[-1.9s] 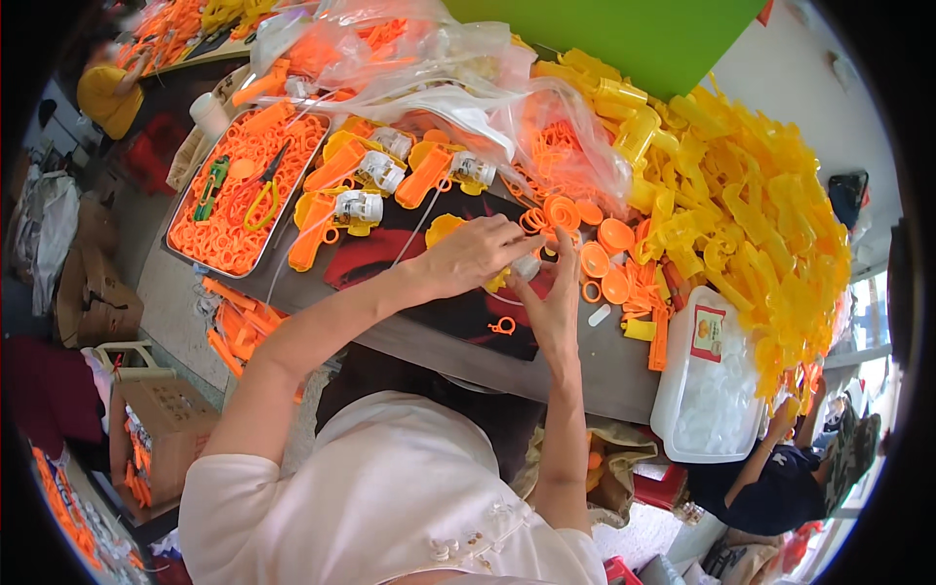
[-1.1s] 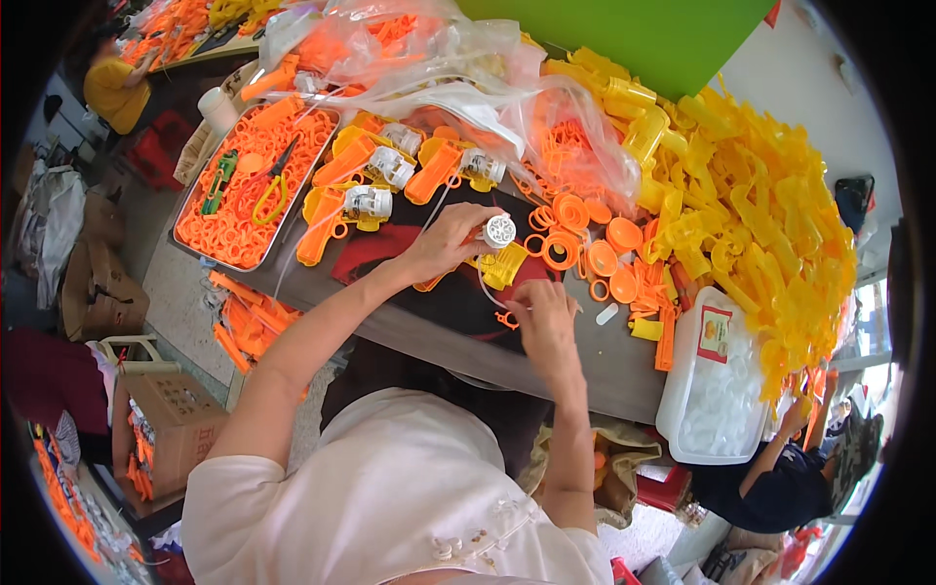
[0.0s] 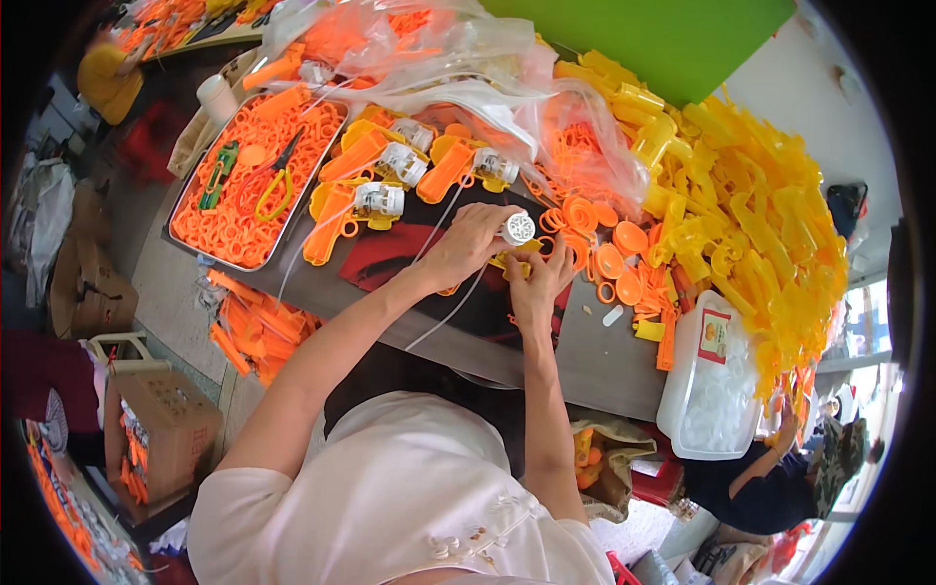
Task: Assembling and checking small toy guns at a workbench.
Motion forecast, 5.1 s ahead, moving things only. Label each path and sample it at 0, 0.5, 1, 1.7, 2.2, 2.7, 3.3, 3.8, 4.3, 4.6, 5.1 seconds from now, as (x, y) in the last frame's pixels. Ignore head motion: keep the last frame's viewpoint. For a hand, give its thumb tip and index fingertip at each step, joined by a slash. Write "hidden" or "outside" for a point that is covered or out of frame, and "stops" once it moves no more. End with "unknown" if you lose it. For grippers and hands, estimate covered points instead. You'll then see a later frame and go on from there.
yellow and orange toy gun assembly: (510, 244) (511, 246) (505, 245) (500, 251) (498, 249) (511, 265) (504, 255) (506, 254) (505, 257) (491, 252) (478, 244)
orange trigger ring: (512, 319) (512, 319) (512, 319) (512, 319) (512, 319) (512, 319) (503, 316) (493, 298) (483, 281) (477, 270) hidden
left hand: (511, 246)/(519, 212) (511, 247)/(520, 214) (501, 248)/(516, 213) (497, 250)/(520, 227) (503, 251)/(516, 225) (517, 264)/(526, 242) (490, 265)/(484, 250) (494, 255)/(491, 235) (504, 261)/(489, 245) (495, 256)/(489, 234) (489, 273)/(489, 263)
right hand: (507, 260)/(514, 257) (501, 262)/(509, 259) (502, 283)/(541, 223) (500, 278)/(548, 217) (489, 271)/(546, 213) (528, 307)/(558, 272) (507, 330)/(510, 322) (496, 289)/(503, 272) (494, 305)/(494, 275) (514, 289)/(520, 263) (507, 270)/(515, 244)

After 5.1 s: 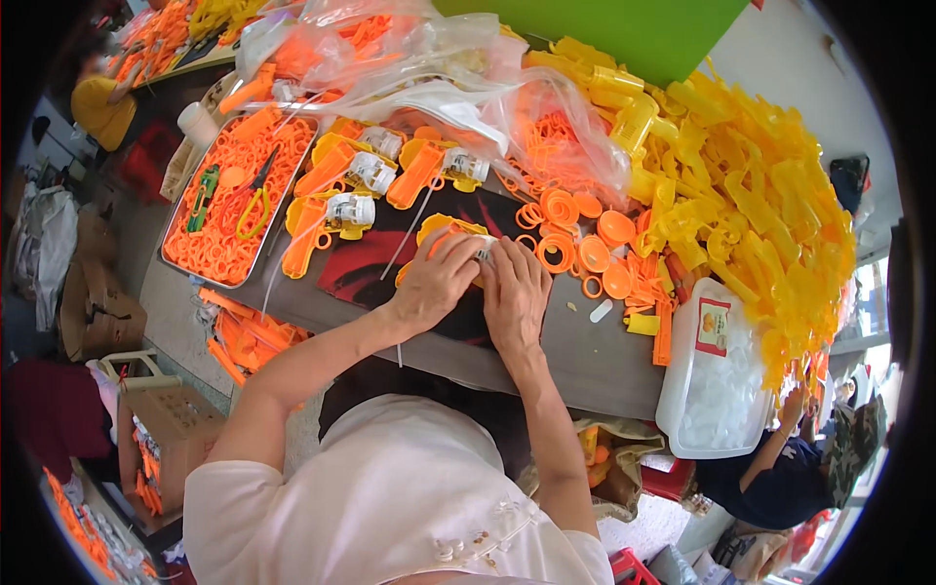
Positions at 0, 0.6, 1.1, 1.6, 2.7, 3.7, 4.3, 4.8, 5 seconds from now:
yellow and orange toy gun assembly: (461, 246) (465, 243) (451, 212) (439, 212) (438, 209) (604, 254) stops
orange trigger ring: hidden hidden hidden (435, 233) (437, 237) (601, 270) stops
yellow toy gun shell half: hidden hidden hidden (663, 184) (692, 217) (436, 242) (443, 238) (440, 248) (422, 241)
white mechanism with orange handle and tube: hidden hidden hidden hidden hidden hidden hidden (286, 71) (423, 145)
left hand: (473, 274)/(471, 264) (476, 275)/(492, 244) (437, 245)/(459, 212) (503, 280)/(514, 265) (432, 258)/(447, 226) (396, 349)/(415, 340) (302, 89)/(292, 90) (268, 82)/(283, 54) (394, 159)/(400, 115)
right hand: (492, 270)/(498, 243) (490, 269)/(498, 245) (496, 270)/(510, 236) (637, 189)/(640, 180) (716, 246)/(711, 244) (433, 256)/(439, 227) (472, 262)/(468, 247) (474, 259)/(472, 245) (471, 247)/(469, 219)

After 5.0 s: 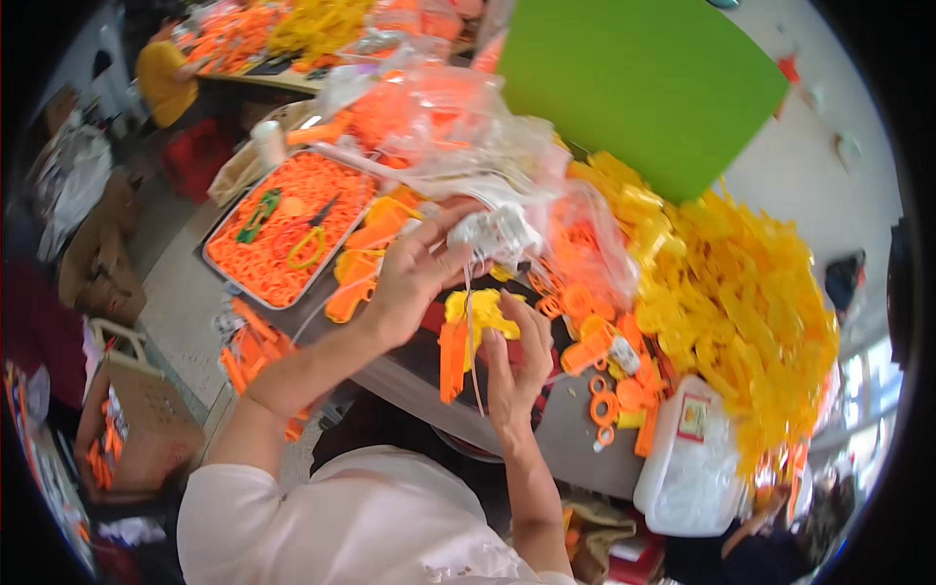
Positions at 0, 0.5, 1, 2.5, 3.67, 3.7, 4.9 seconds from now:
yellow toy gun shell half: (480, 314) (484, 313) (484, 313) (512, 329) (496, 319) stops
white mechanism with orange handle and tube: (490, 237) (536, 395) (555, 399) (502, 381) (486, 367) stops
left hand: (466, 243)/(473, 206) (531, 378)/(557, 358) (586, 354)/(586, 339) (497, 327)/(505, 314) (486, 332)/(477, 328) (486, 332)/(478, 329) (466, 340)/(467, 302)
right hand: (503, 327)/(507, 305) (566, 353)/(553, 354) (585, 359)/(578, 358) (511, 354)/(517, 355) (573, 401)/(582, 383) (575, 399)/(583, 382) (502, 371)/(519, 357)

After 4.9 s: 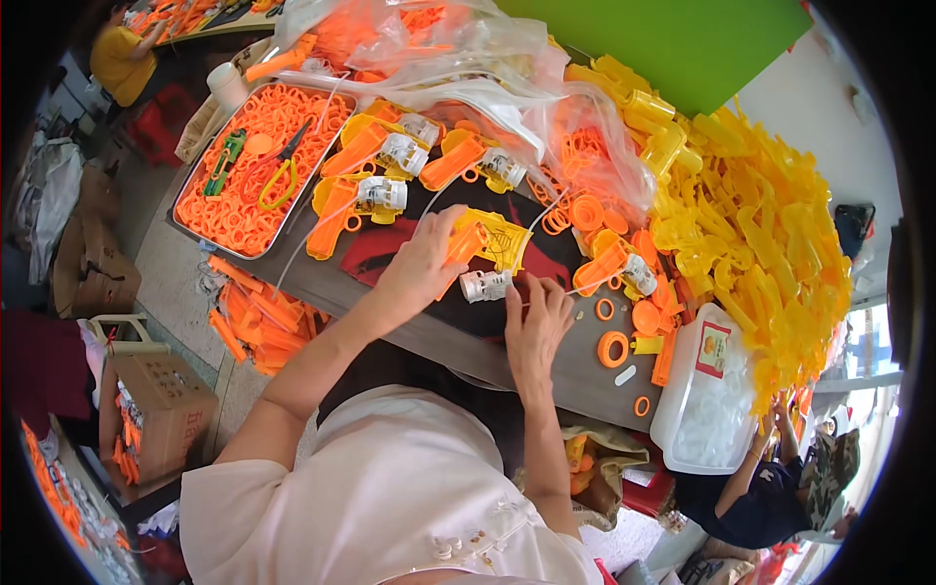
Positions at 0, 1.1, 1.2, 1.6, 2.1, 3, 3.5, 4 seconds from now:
yellow toy gun shell half: (494, 238) (480, 231) (480, 233) (477, 234) (486, 237) (502, 256) (504, 271) (501, 269)
white mechanism with orange handle and tube: (486, 287) (502, 283) (501, 284) (501, 285) (502, 285) (534, 270) (533, 264) (504, 237)
left hand: (465, 262)/(463, 219) (465, 263)/(472, 244) (465, 263)/(472, 243) (465, 264)/(472, 242) (469, 257)/(473, 240) (491, 269)/(490, 258) (508, 269)/(536, 234) (497, 258)/(513, 223)
right hand: (507, 294)/(525, 277) (501, 255)/(503, 244) (504, 249)/(507, 237) (505, 246)/(499, 233) (511, 254)/(506, 247) (530, 276)/(534, 251) (548, 239)/(537, 259) (538, 249)/(541, 240)

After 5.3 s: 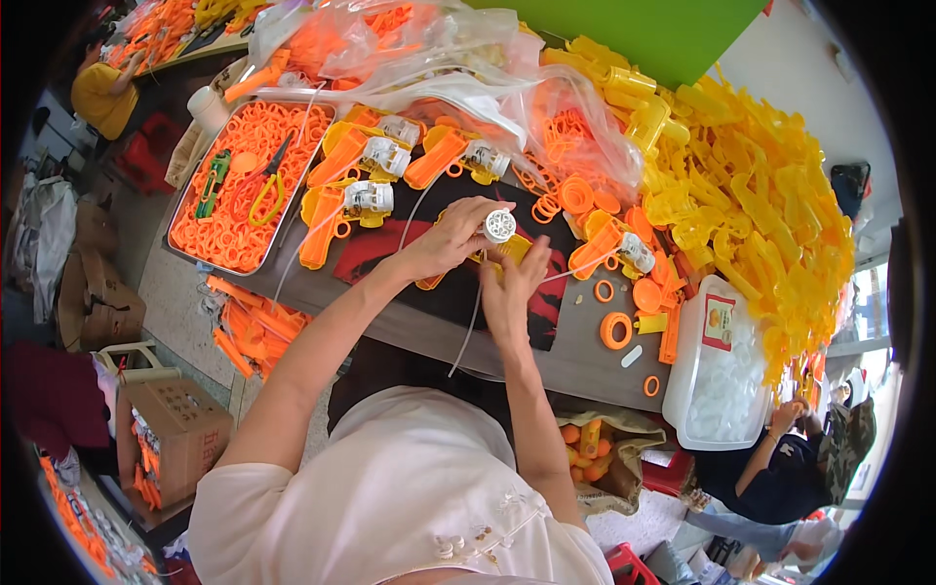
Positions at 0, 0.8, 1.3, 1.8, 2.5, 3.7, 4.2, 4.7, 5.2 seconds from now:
yellow toy gun shell half: (505, 253) (501, 242) (499, 243) (497, 242) (477, 271) (487, 277) stops
white mechanism with orange handle and tube: (499, 227) (495, 224) (504, 222) (508, 226) (490, 258) (498, 261) stops
left hand: (493, 244)/(513, 207) (478, 233)/(499, 205) (483, 230)/(508, 208) (488, 231)/(507, 213) (474, 259)/(492, 239) (477, 268)/(491, 243) unknown
right hand: (486, 263)/(493, 254) (490, 267)/(528, 211) (490, 262)/(529, 204) (489, 258)/(533, 206) (493, 285)/(517, 236) (541, 194)/(551, 187) (544, 188)/(551, 188) (552, 184)/(552, 178) (550, 181)/(553, 178)

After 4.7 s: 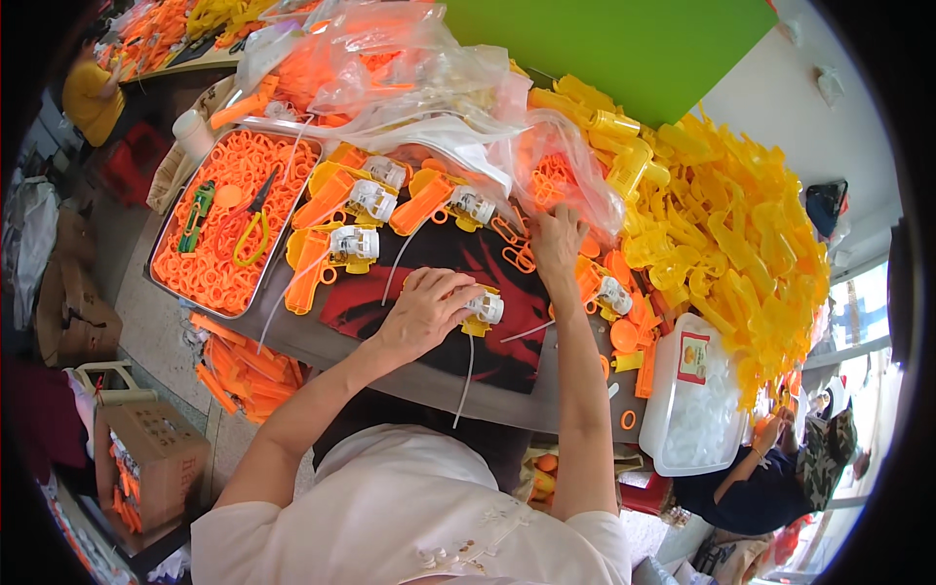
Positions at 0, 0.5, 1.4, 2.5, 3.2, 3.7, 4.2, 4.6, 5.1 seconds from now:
yellow toy gun shell half: (474, 322) (477, 319) (472, 300) (477, 303) (476, 301) (476, 303) (464, 295) (448, 279) (465, 306)
white mechanism with orange handle and tube: (484, 307) (487, 303) (487, 289) (491, 292) (488, 287) (488, 290) (478, 294) stops
orange trigger ring: hidden hidden (498, 351) (464, 351) (455, 358) (498, 358) hidden hidden hidden
left hand: (465, 314)/(480, 292) (466, 310)/(482, 286) (455, 284)/(460, 267) (464, 309)/(461, 300) (463, 306)/(458, 291) (461, 269)/(458, 253) (464, 308)/(460, 293) (461, 322)/(464, 308) (457, 306)/(470, 292)
right hand: (535, 227)/(535, 221) (534, 225)/(536, 223) (489, 365)/(501, 360) (508, 326)/(514, 324) (455, 372)/(462, 365) (499, 363)/(510, 349) (479, 316)/(485, 288) (475, 316)/(486, 290) (476, 309)/(485, 290)

